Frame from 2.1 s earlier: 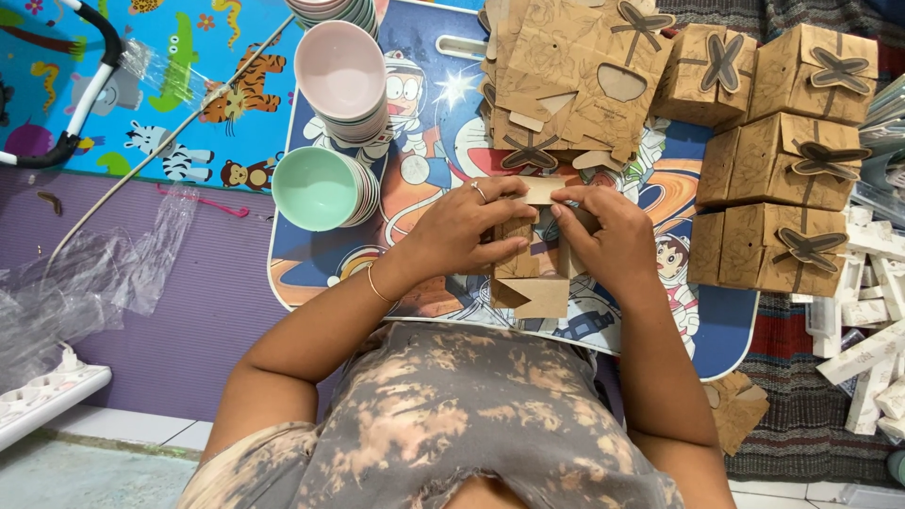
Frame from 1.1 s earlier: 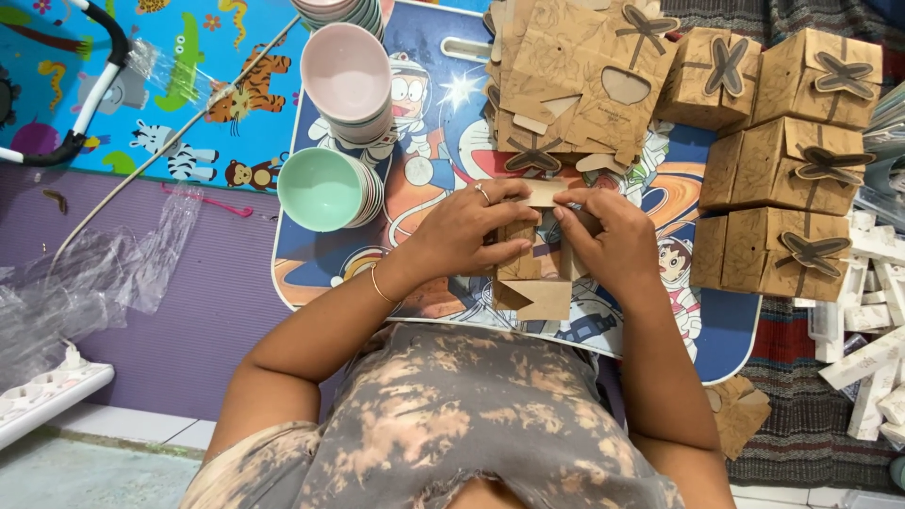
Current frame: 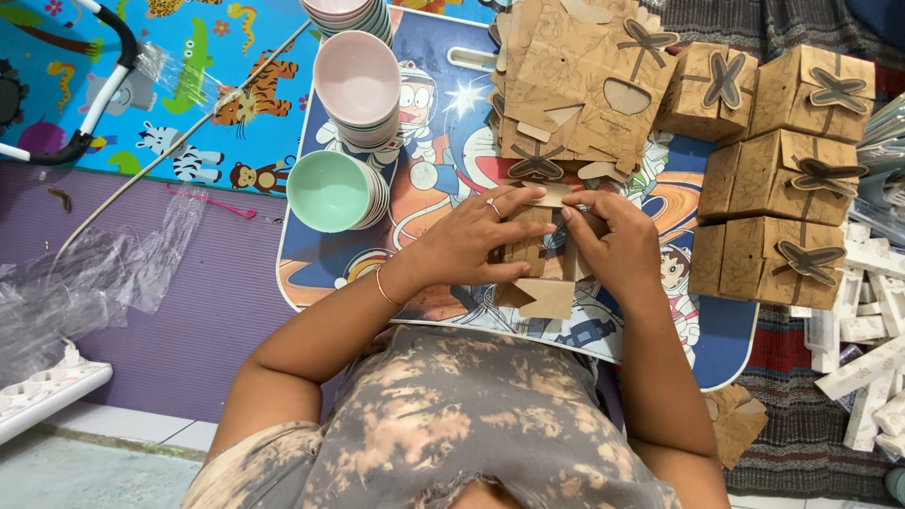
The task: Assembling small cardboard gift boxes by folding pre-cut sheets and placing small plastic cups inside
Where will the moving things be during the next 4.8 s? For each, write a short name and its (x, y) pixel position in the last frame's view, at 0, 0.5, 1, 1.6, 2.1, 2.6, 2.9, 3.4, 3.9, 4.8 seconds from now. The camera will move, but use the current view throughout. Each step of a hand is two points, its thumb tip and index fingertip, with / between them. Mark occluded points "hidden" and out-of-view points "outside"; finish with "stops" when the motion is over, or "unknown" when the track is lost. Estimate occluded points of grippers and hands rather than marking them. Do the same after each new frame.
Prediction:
brown cardboard gift box: (539, 252) (538, 254) (538, 249) (540, 248) (546, 252) (547, 242) (545, 245) (543, 244) (543, 243) (552, 272)
left hand: (527, 271)/(549, 233) (533, 277)/(551, 222) (532, 271)/(544, 216) (538, 302)/(554, 204) (522, 297)/(549, 210) (527, 289)/(545, 200) (532, 288)/(545, 202) (532, 285)/(546, 201) (530, 285)/(549, 203) (508, 308)/(563, 250)
right hand: (565, 208)/(564, 196) (560, 213)/(563, 199) (529, 247)/(546, 237) (530, 234)/(543, 241) (567, 309)/(570, 275) (544, 275)/(552, 265) (546, 241)/(548, 231) (545, 236)/(552, 223) (552, 228)/(560, 224) (582, 217)/(588, 196)

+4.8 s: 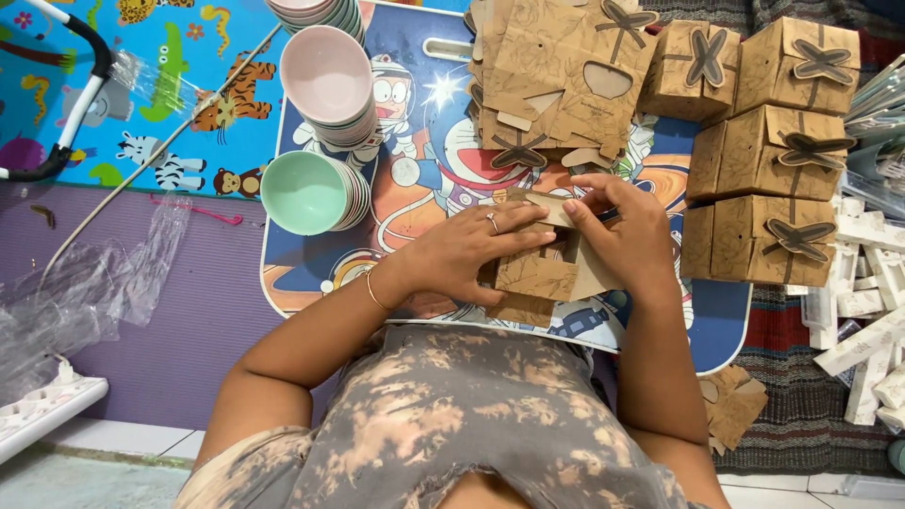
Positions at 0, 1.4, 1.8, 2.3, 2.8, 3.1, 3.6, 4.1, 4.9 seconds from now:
brown cardboard gift box: (540, 263) (534, 255) (534, 255) (533, 257) (530, 257) (531, 256) (531, 253) (535, 244) (537, 242)
left hand: (498, 302)/(550, 240) (510, 294)/(537, 218) (512, 293)/(539, 220) (513, 293)/(539, 222) (512, 294)/(542, 219) (511, 291)/(544, 216) (511, 291)/(543, 217) (513, 284)/(536, 207) (513, 284)/(536, 208)
right hand: (568, 205)/(573, 184) (575, 218)/(561, 216) (574, 231)/(558, 229) (570, 235)/(552, 228) (573, 238)/(553, 237) (573, 240)/(553, 238) (561, 250)/(548, 238) (574, 219)/(563, 207) (555, 226)/(562, 209)

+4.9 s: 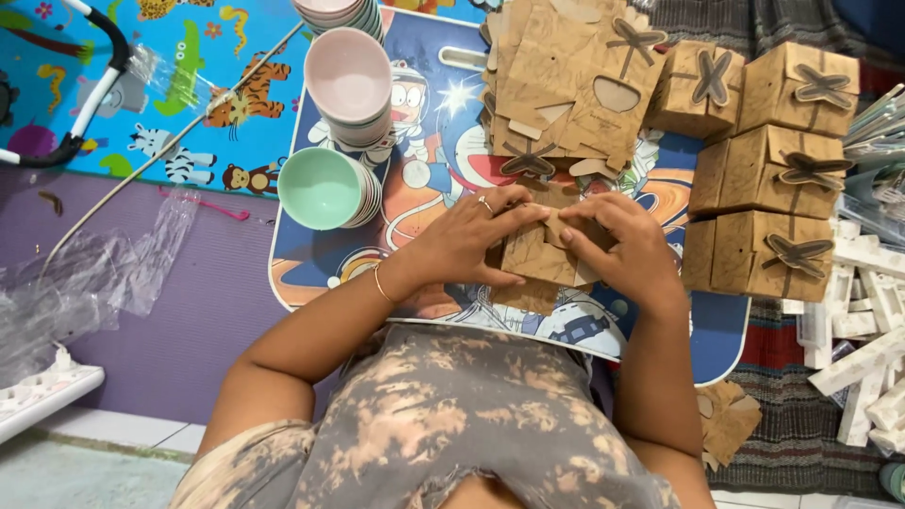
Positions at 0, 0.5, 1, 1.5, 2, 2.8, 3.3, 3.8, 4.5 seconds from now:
left hand: (518, 287)/(544, 214) (525, 293)/(551, 220) (526, 289)/(553, 233) (527, 287)/(550, 228) (529, 279)/(548, 218) (526, 278)/(542, 208) (528, 278)/(546, 206) stops
right hand: (562, 233)/(569, 216) (563, 223)/(563, 212) (561, 221)/(570, 215) (559, 217)/(559, 206) (559, 210)/(557, 199) (602, 202)/(590, 182) (561, 221)/(566, 196) (561, 221)/(568, 200) (557, 218)/(566, 188)

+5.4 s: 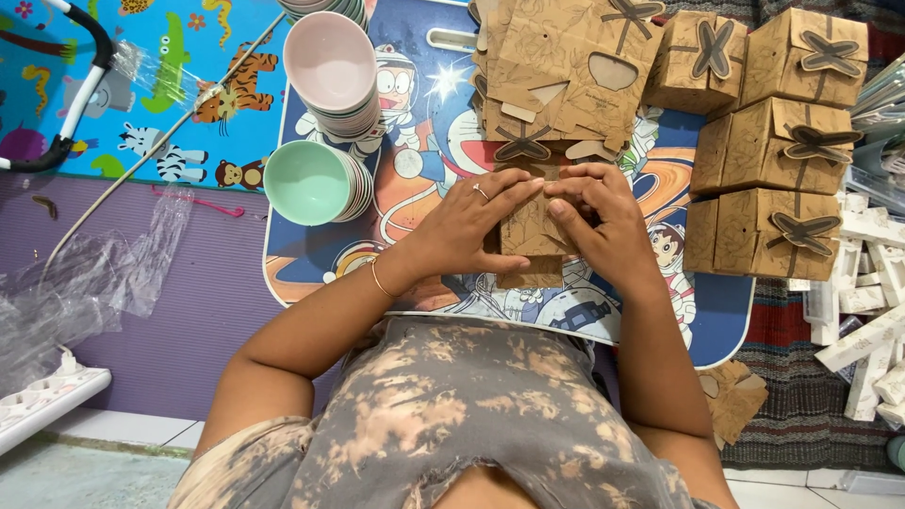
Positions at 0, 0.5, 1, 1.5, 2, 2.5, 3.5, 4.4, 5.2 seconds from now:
right hand: (553, 202)/(549, 186) (550, 210)/(554, 192) (541, 210)/(557, 176) (561, 199)/(558, 177) (557, 201)/(561, 180) (557, 201)/(559, 177) (555, 194)/(558, 171) (557, 194)/(557, 173) (566, 181)/(569, 164)

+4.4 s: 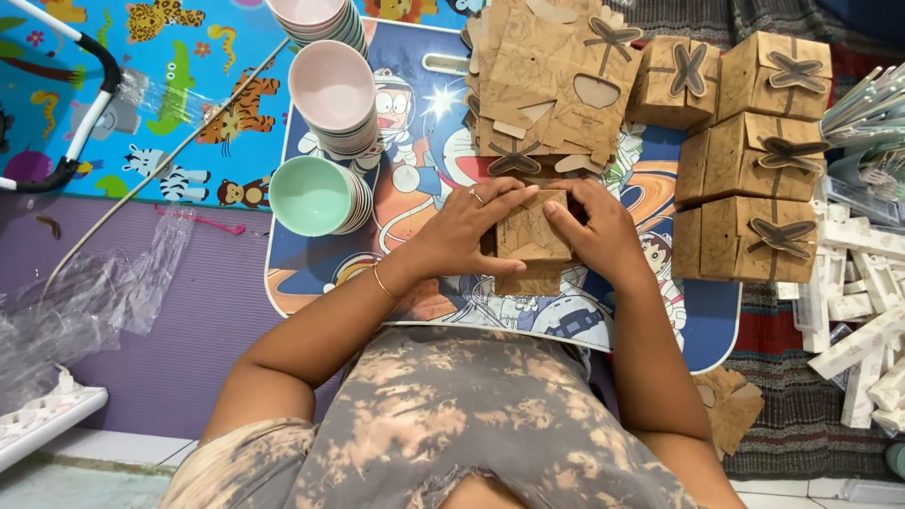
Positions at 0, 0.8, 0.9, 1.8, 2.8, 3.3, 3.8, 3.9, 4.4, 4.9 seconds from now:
brown cardboard gift box: (533, 232) (532, 222) (531, 221) (518, 263) (524, 264) (511, 193) (520, 232) (520, 226) (525, 227) (528, 235)
left hand: (521, 274)/(532, 191) (523, 267)/(528, 181) (527, 272)/(521, 169) (508, 228)/(504, 224) (514, 309)/(547, 245) (453, 213)/(462, 180) (458, 172)/(481, 146) (450, 167)/(472, 140) (502, 220)/(513, 190) (514, 293)/(519, 186)
right hand: (548, 205)/(548, 186) (556, 192)/(559, 177) (557, 199)/(562, 177) (529, 233)/(536, 229) (559, 198)/(558, 201) (598, 190)/(604, 164) (584, 203)/(585, 175) (584, 204)/(582, 179) (587, 202)/(576, 179) (555, 211)/(564, 195)

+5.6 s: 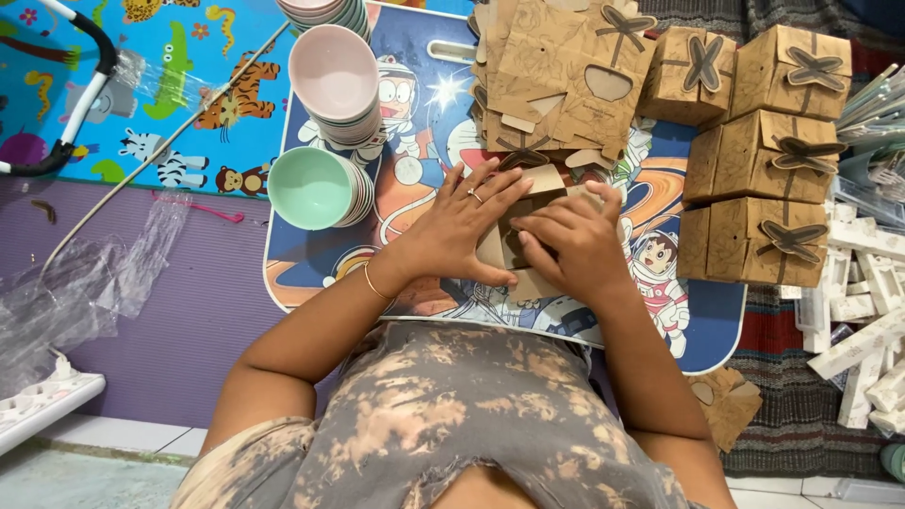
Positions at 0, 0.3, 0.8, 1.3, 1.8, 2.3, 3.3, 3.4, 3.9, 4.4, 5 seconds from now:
left hand: (515, 289)/(525, 188) (514, 290)/(527, 188) (516, 288)/(528, 188) (515, 290)/(527, 189) (515, 290)/(528, 188) (525, 245)/(529, 204) (526, 261)/(526, 252) (525, 259)/(525, 252) (511, 257)/(522, 253) (524, 262)/(525, 254) (525, 263)/(526, 255)
right hand: (519, 234)/(517, 226) (511, 239)/(518, 235) (512, 239)/(518, 234) (507, 241)/(512, 224) (506, 240)/(513, 224) (522, 235)/(525, 227) (537, 225)/(536, 221) stops

